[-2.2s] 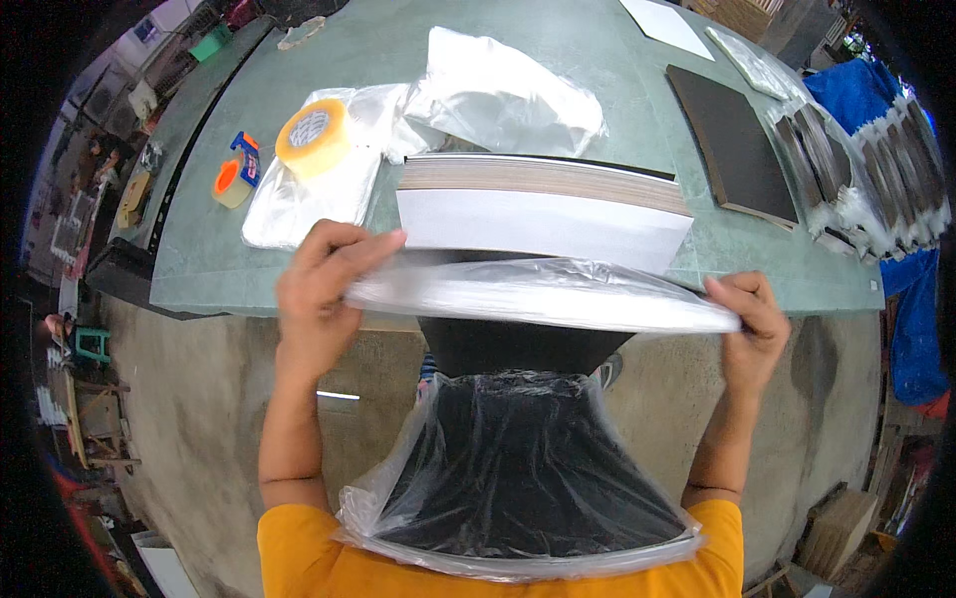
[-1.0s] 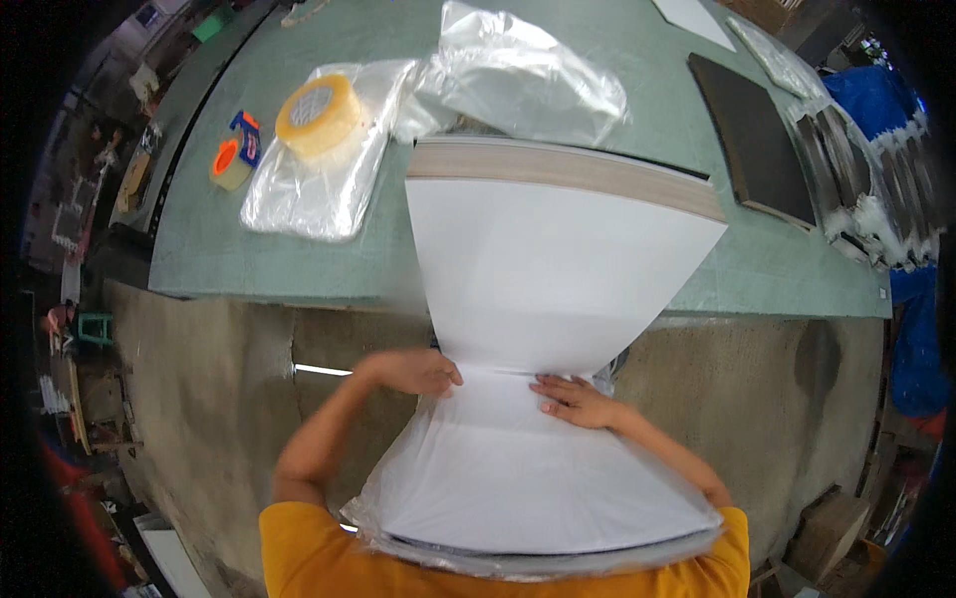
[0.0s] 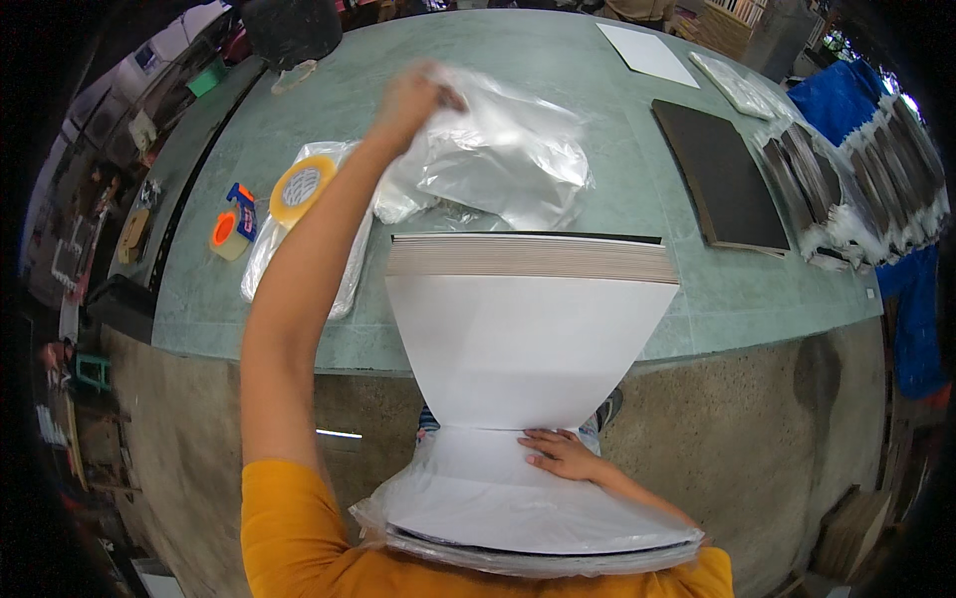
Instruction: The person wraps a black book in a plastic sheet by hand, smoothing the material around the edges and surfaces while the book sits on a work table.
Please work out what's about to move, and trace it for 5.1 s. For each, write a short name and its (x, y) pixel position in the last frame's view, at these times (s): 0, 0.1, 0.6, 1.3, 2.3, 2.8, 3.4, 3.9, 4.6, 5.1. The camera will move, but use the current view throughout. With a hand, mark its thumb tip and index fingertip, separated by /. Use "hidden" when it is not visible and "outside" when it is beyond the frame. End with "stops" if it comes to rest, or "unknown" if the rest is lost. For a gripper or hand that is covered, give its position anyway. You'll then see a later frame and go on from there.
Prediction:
black and white board: (523, 347) (523, 347) (523, 347) (523, 347) (523, 347) (523, 347) (523, 347) (523, 347) (513, 362) (529, 462)
clear plastic bag: (500, 138) (465, 90) (489, 472) (519, 403) (561, 426) (511, 473) (523, 424) (536, 387) (521, 340) (534, 468)
left hand: (439, 90)/(431, 88) (381, 65)/(385, 60) (487, 422)/(478, 422) (433, 383)/(413, 372) (528, 394)/(534, 399) (466, 507)/(476, 497) (420, 453)/(430, 427) (420, 424)/(432, 393) (370, 310)/(395, 261) (417, 445)/(430, 438)
right hand: (531, 460)/(522, 442) (533, 460)/(526, 441) (520, 435)/(521, 417) (604, 437)/(600, 439) (610, 429)/(599, 447) (583, 486)/(581, 469) (604, 447)/(620, 435) (644, 414)/(643, 405) (700, 335)/(677, 284) (604, 439)/(598, 433)

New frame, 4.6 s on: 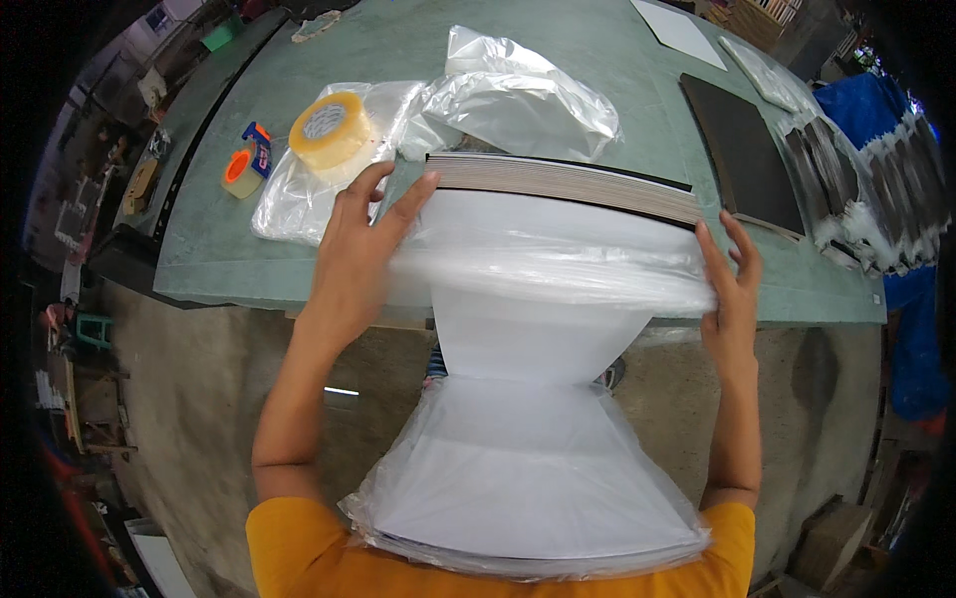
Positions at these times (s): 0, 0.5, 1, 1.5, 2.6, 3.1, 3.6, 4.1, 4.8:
black and white board: (541, 292) (537, 414) (522, 463) (533, 470) stops
clear plastic bag: (550, 269) (542, 422) (520, 471) (532, 476) stops
bunch of clear plastic bags: hidden hidden hidden hidden (414, 1) (511, 362) (516, 322) (504, 292) (374, 301)
left hand: (387, 235)/(420, 182) (422, 391)/(436, 384) (456, 493)/(483, 490) (405, 147)/(401, 150) (387, 1)/outside (498, 322)/(495, 332) (440, 267)/(428, 248) (506, 335)/(522, 306) (546, 348)/(535, 345)
right hand: (722, 290)/(705, 232) (613, 398)/(606, 392) (587, 511)/(540, 488) unknown

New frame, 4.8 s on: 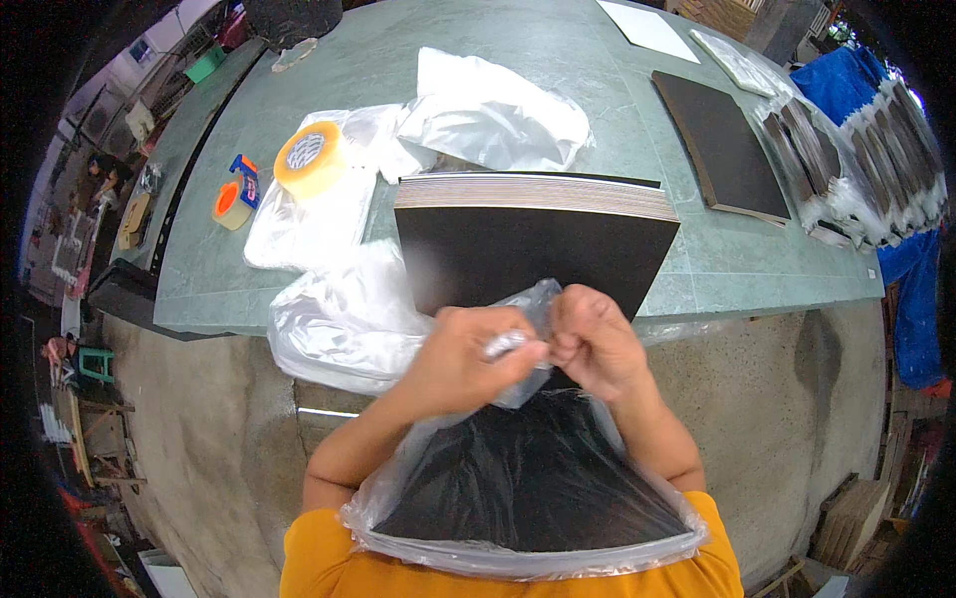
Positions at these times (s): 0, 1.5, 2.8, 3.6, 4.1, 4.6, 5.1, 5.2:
black and white board: (535, 266) (535, 266) (535, 266) (527, 389) (532, 422) (530, 480) stops
bunch of clear plastic bags: (358, 321) (376, 331) (385, 346) (372, 421) (371, 415) (359, 380) (500, 320) (488, 298)
clear plastic bag: (523, 341) (597, 347) (492, 273) (527, 389) (533, 426) (529, 487) stops
left hand: (526, 355)/(516, 353) (551, 393)/(544, 373) (350, 231)/(354, 179) (403, 409)/(426, 387) (419, 381)/(425, 366) (498, 404)/(493, 400) (476, 286)/(443, 208) (446, 268)/(410, 195)
right hand: (590, 311)/(587, 325) (599, 363)/(595, 289) (676, 284)/(663, 223) (626, 397)/(613, 387) (622, 373)/(617, 371) (539, 446)/(530, 420) (533, 364)/(534, 298) (542, 390)/(537, 332)

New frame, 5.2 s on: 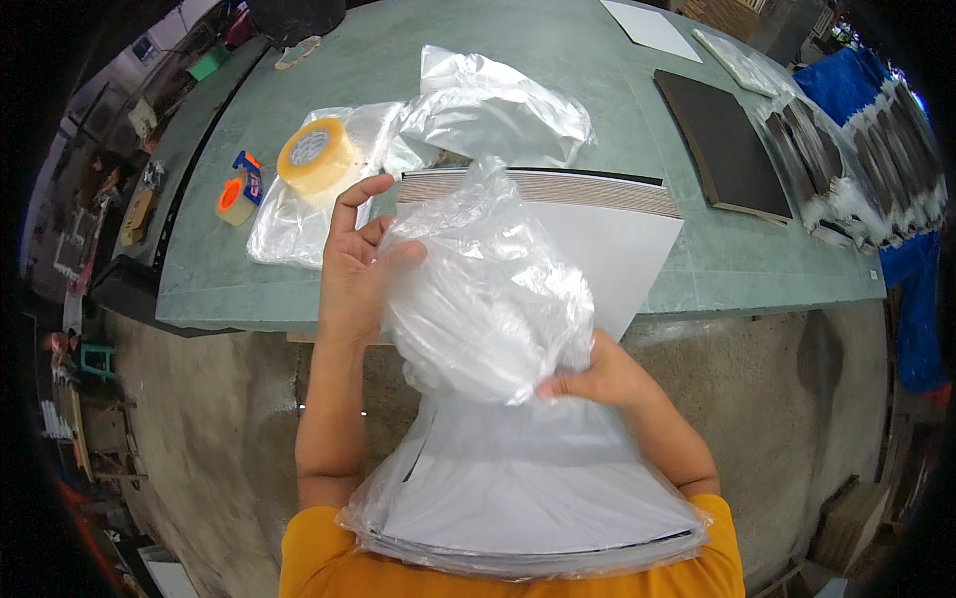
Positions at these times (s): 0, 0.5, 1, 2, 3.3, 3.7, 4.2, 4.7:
bunch of clear plastic bags: (485, 292) (477, 299) (438, 368) (366, 309) (386, 364) (365, 364) (352, 390) (404, 398)
black and white board: (597, 262) (597, 262) (597, 262) (597, 262) (597, 262) (524, 299) (543, 392) (530, 470)
clear plastic bag: hidden hidden (586, 339) (537, 335) (513, 282) (528, 271) (546, 394) (526, 474)
left hand: (444, 262)/(408, 191) (547, 364)/(541, 298) (379, 344)/(385, 336) (530, 409)/(525, 378) (390, 287)/(382, 268) (350, 281)/(389, 206) (421, 392)/(433, 385) (464, 523)/(494, 512)
right hand: (541, 384)/(535, 327) (553, 350)/(561, 349) (679, 299)/(668, 292) (596, 346)/(593, 324) (669, 289)/(674, 249) (698, 276)/(671, 219) (609, 386)/(607, 383) (631, 515)/(565, 504)

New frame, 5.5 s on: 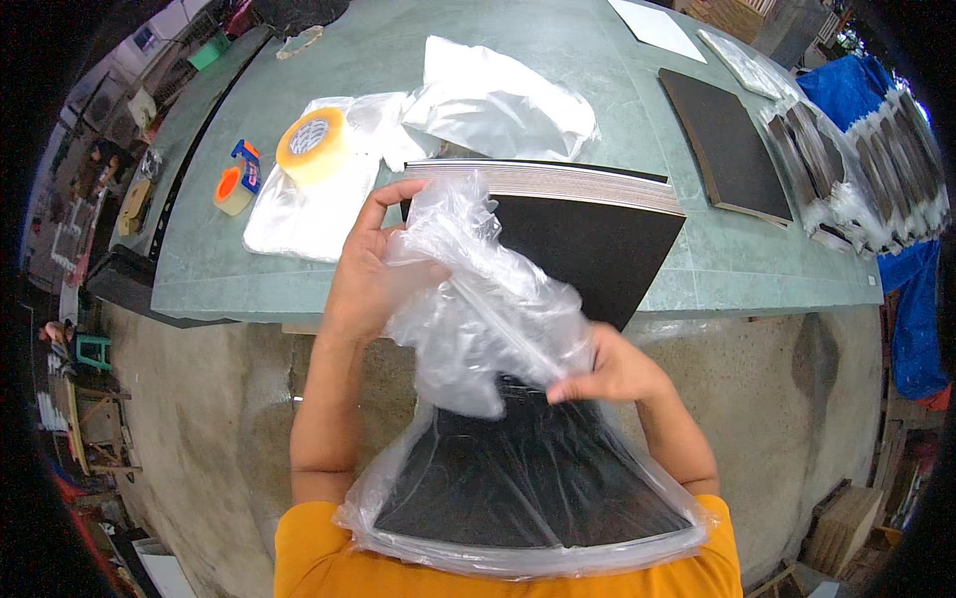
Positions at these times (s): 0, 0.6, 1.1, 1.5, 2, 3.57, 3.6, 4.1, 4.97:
bunch of clear plastic bags: (481, 299) (503, 310) (443, 350) (366, 306) (434, 350) (411, 347) (403, 351) (395, 337) (385, 403)
black and white board: (575, 262) (575, 262) (575, 262) (575, 262) (575, 262) (575, 262) (575, 262) (528, 294) (528, 475)
clear plastic bag: hidden hidden (529, 344) (529, 326) (504, 273) (481, 268) (487, 265) (530, 252) (528, 481)
left hand: (455, 286)/(437, 201) (531, 346)/(528, 284) (366, 286)/(362, 269) (303, 267)/(308, 265) (368, 268)/(363, 270) (388, 252)/(391, 235) (377, 239)/(382, 218) (365, 255)/(409, 184) (426, 391)/(428, 378)
right hand: (553, 407)/(530, 337) (550, 364)/(547, 358) (588, 334)/(594, 340) (641, 319)/(634, 326) (621, 314)/(603, 330) (665, 306)/(652, 259) (674, 292)/(663, 240) (701, 268)/(680, 207) (654, 376)/(636, 378)

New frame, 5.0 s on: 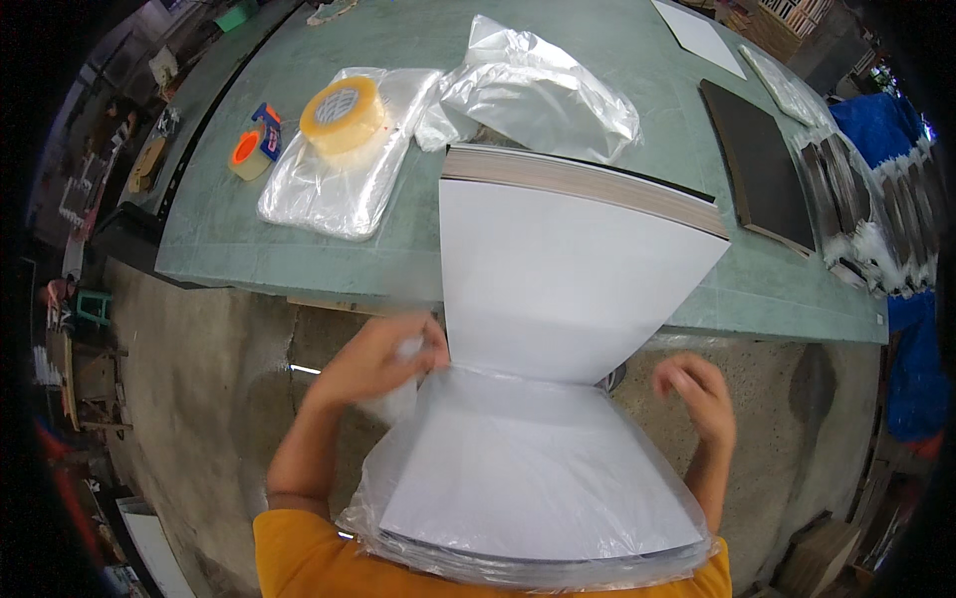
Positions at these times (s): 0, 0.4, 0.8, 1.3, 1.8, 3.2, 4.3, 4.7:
bunch of clear plastic bags: (396, 392) (409, 344) (497, 359) (511, 348) (435, 336) (467, 412) (388, 266) (397, 303)
black and white board: (562, 281) (562, 281) (562, 281) (562, 281) (562, 281) (562, 281) (552, 292) (555, 323)
clear plastic bag: hidden hidden (595, 383) (544, 360) (544, 351) (534, 409) (569, 253) (571, 313)
left hand: (441, 383)/(444, 369) (538, 377)/(525, 372) (508, 244)/(514, 244) (519, 309)/(510, 312) (482, 276)/(467, 267) (505, 393)/(527, 409) (394, 220)/(413, 169) (403, 263)/(427, 230)
right hand: (672, 393)/(654, 393) (543, 414)/(545, 394) (597, 383)/(588, 355) (587, 422)/(587, 366) (615, 353)/(613, 362) (586, 449)/(583, 433) (731, 290)/(731, 233) (741, 371)/(746, 350)

